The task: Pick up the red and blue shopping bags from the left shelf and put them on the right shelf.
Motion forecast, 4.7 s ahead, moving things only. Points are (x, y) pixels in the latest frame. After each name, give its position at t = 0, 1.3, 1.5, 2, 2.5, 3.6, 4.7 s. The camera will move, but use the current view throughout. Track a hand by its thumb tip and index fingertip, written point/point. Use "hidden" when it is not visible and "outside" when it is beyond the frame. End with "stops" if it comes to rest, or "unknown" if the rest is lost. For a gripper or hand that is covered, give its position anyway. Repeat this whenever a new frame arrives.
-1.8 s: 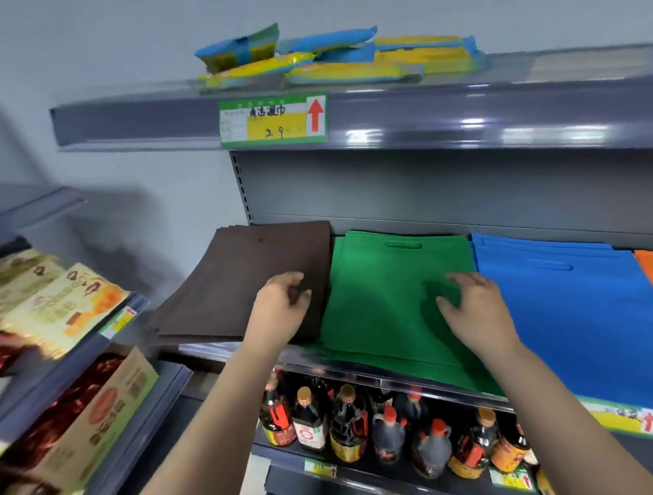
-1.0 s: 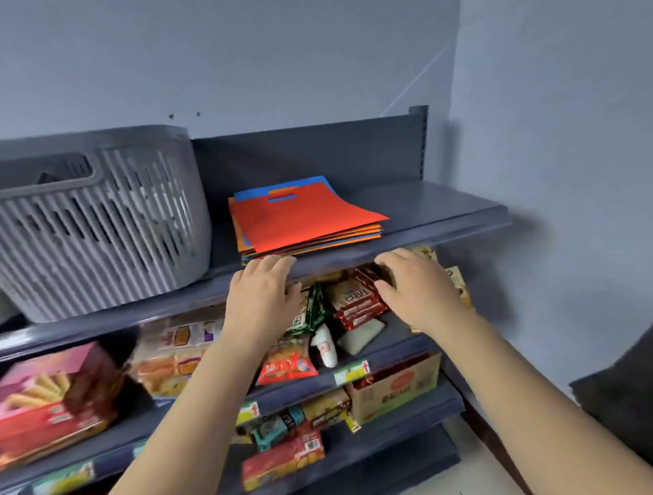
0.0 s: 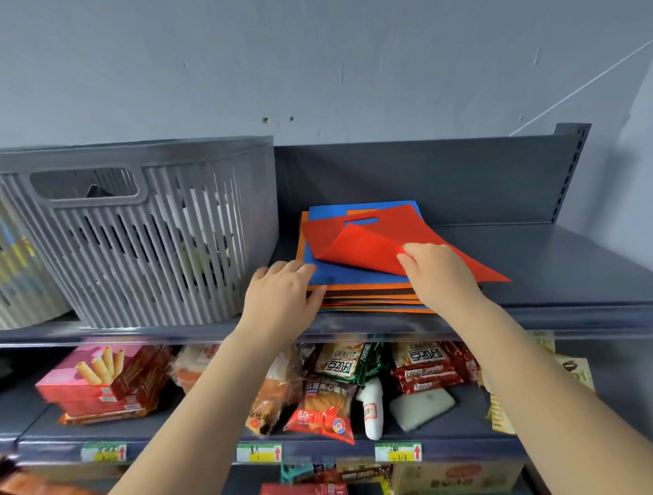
red shopping bag: (393, 243) (389, 268) (393, 270) (410, 276) (455, 292) hidden hidden
blue shopping bag: (345, 267) (311, 282) (312, 283) (322, 270) (309, 265) outside hidden
left hand: (319, 292)/(304, 288) (273, 289)/(270, 298) (290, 285)/(285, 302) (290, 307)/(292, 277) (272, 339)/(280, 315) outside unknown
right hand: (400, 248)/(413, 272) (458, 274)/(462, 265) (471, 280)/(489, 263) (503, 301)/(492, 288) (576, 392)/(561, 355) unknown

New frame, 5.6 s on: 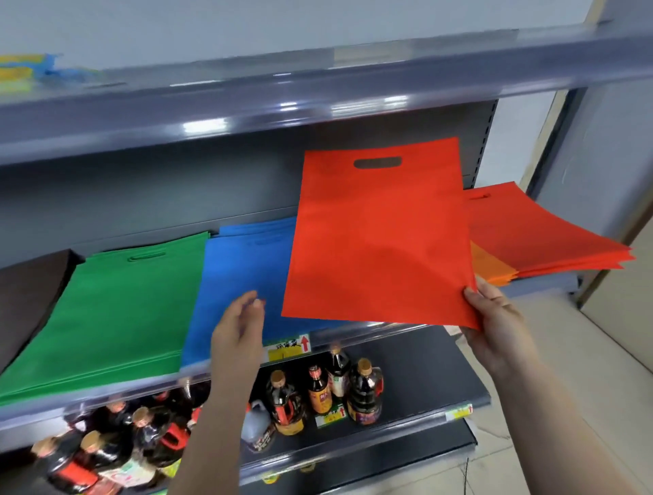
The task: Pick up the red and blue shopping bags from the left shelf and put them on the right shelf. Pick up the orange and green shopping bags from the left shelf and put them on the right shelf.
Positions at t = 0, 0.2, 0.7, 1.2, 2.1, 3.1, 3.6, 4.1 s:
red shopping bag: (382, 235) (449, 244) (520, 215) (562, 208) (573, 216) hidden hidden hidden
left hand: (258, 305)/(258, 293) (343, 294)/(356, 295) (447, 259)/(447, 242) (498, 233)/(483, 226) (406, 349)/(392, 345) unknown
right hand: (457, 285)/(450, 272) (524, 294)/(507, 273) (591, 255)/(580, 239) (621, 223)/(610, 212) (444, 265)/(424, 253) unknown

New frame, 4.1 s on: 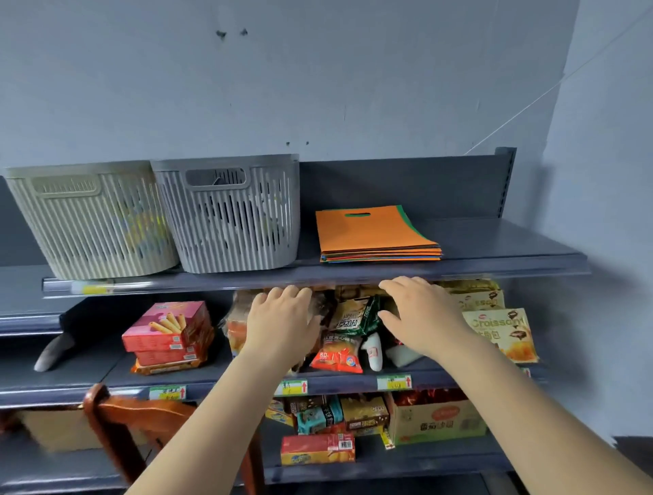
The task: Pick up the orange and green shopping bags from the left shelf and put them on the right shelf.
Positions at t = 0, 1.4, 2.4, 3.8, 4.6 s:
orange shopping bag: (369, 229) (407, 231) (404, 237) (595, 407) hidden
green shopping bag: (406, 218) (342, 229) (344, 224) (481, 318) outside
left hand: (321, 305)/(311, 285) (348, 239)/(341, 233) (338, 243)/(337, 243) (434, 339)/(443, 325) outside
right hand: (377, 302)/(376, 279) (403, 245)/(409, 241) (450, 232)/(447, 236) outside unknown

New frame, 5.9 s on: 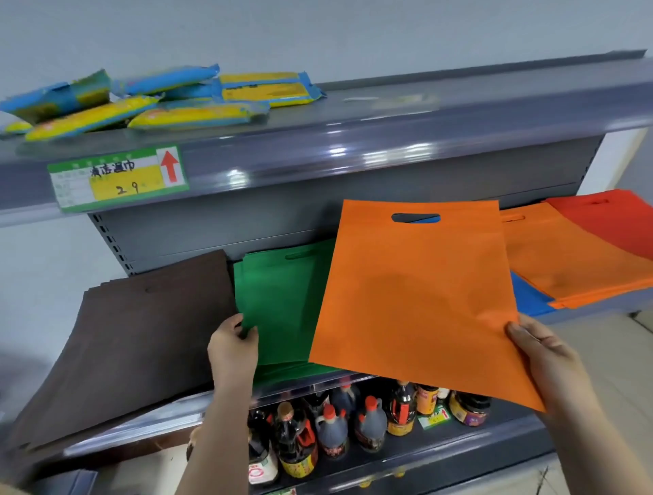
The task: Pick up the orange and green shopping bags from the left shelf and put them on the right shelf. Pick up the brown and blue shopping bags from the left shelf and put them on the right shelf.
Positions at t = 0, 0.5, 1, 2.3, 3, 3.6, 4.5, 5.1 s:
orange shopping bag: (420, 296) (520, 288) (631, 276) (610, 241) (613, 237) hidden hidden hidden
green shopping bag: (288, 304) (302, 304) stops
left hand: (250, 330)/(239, 315) (419, 300)/(416, 298) (531, 287)/(541, 282) (528, 251)/(518, 252) (468, 325)/(428, 298) unknown
right hand: (508, 324)/(494, 312) (613, 300)/(599, 290) outside (620, 238)/(614, 237) (503, 272)/(472, 248) outside unknown

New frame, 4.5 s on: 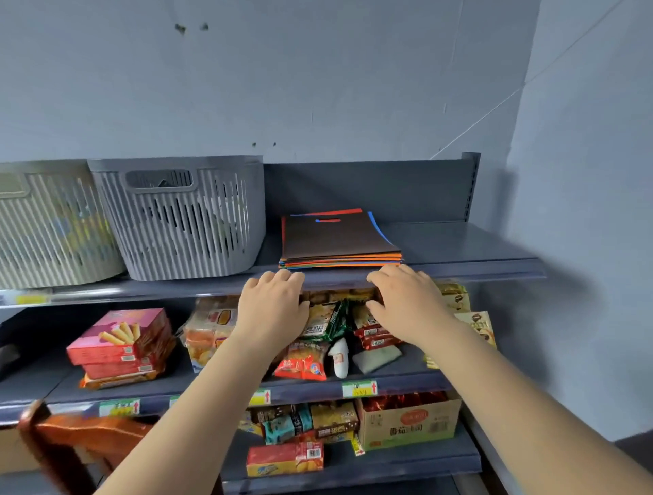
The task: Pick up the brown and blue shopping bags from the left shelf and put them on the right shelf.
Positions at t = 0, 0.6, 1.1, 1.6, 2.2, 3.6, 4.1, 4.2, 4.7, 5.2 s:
brown shopping bag: (335, 236) (335, 236) (339, 234) (348, 236) (347, 278) (512, 413) outside outside outside outside
blue shopping bag: (375, 225) (375, 225) (375, 225) (326, 257) (273, 264) (426, 334) (528, 348) (530, 351) (505, 334) (543, 376)
left hand: (306, 291)/(301, 274) (297, 248)/(292, 234) (299, 243)/(294, 233) (306, 261)/(313, 258) (280, 294)/(292, 280) (404, 382)/(415, 360) (447, 344)/(462, 338) (446, 336)/(461, 337) (426, 307)/(438, 308) (455, 343)/(465, 347)
right hand: (365, 293)/(365, 274) (328, 251)/(329, 239) (366, 232)/(369, 242) (381, 230)/(380, 238) (401, 257)/(395, 258) outside outside outside (561, 425)/(555, 447) outside

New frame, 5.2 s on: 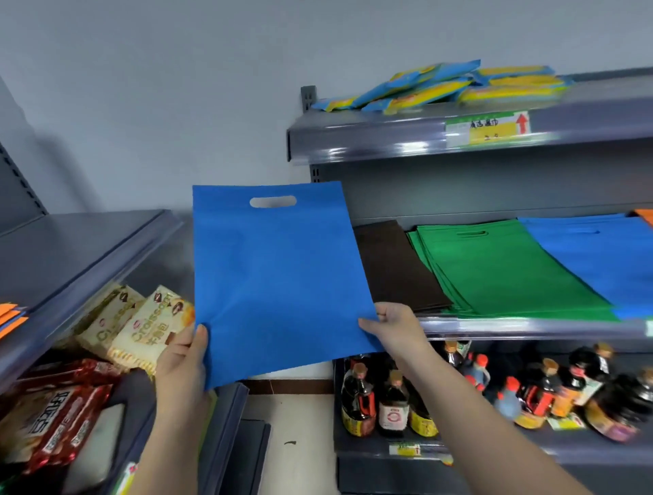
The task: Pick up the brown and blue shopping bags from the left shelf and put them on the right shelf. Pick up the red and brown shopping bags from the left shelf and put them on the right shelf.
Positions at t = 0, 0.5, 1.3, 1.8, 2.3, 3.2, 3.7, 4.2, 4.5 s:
blue shopping bag: (278, 281) (572, 318) outside outside outside hidden hidden hidden hidden
left hand: (203, 324)/(217, 318) (463, 347)/(478, 343) (624, 273)/(612, 277) (628, 260)/(595, 262) (575, 288)/(543, 276) outside outside outside outside
right hand: (358, 320)/(351, 317) (650, 370)/(651, 366) outside outside (631, 244)/(602, 228) (83, 450)/(43, 402) outside outside outside

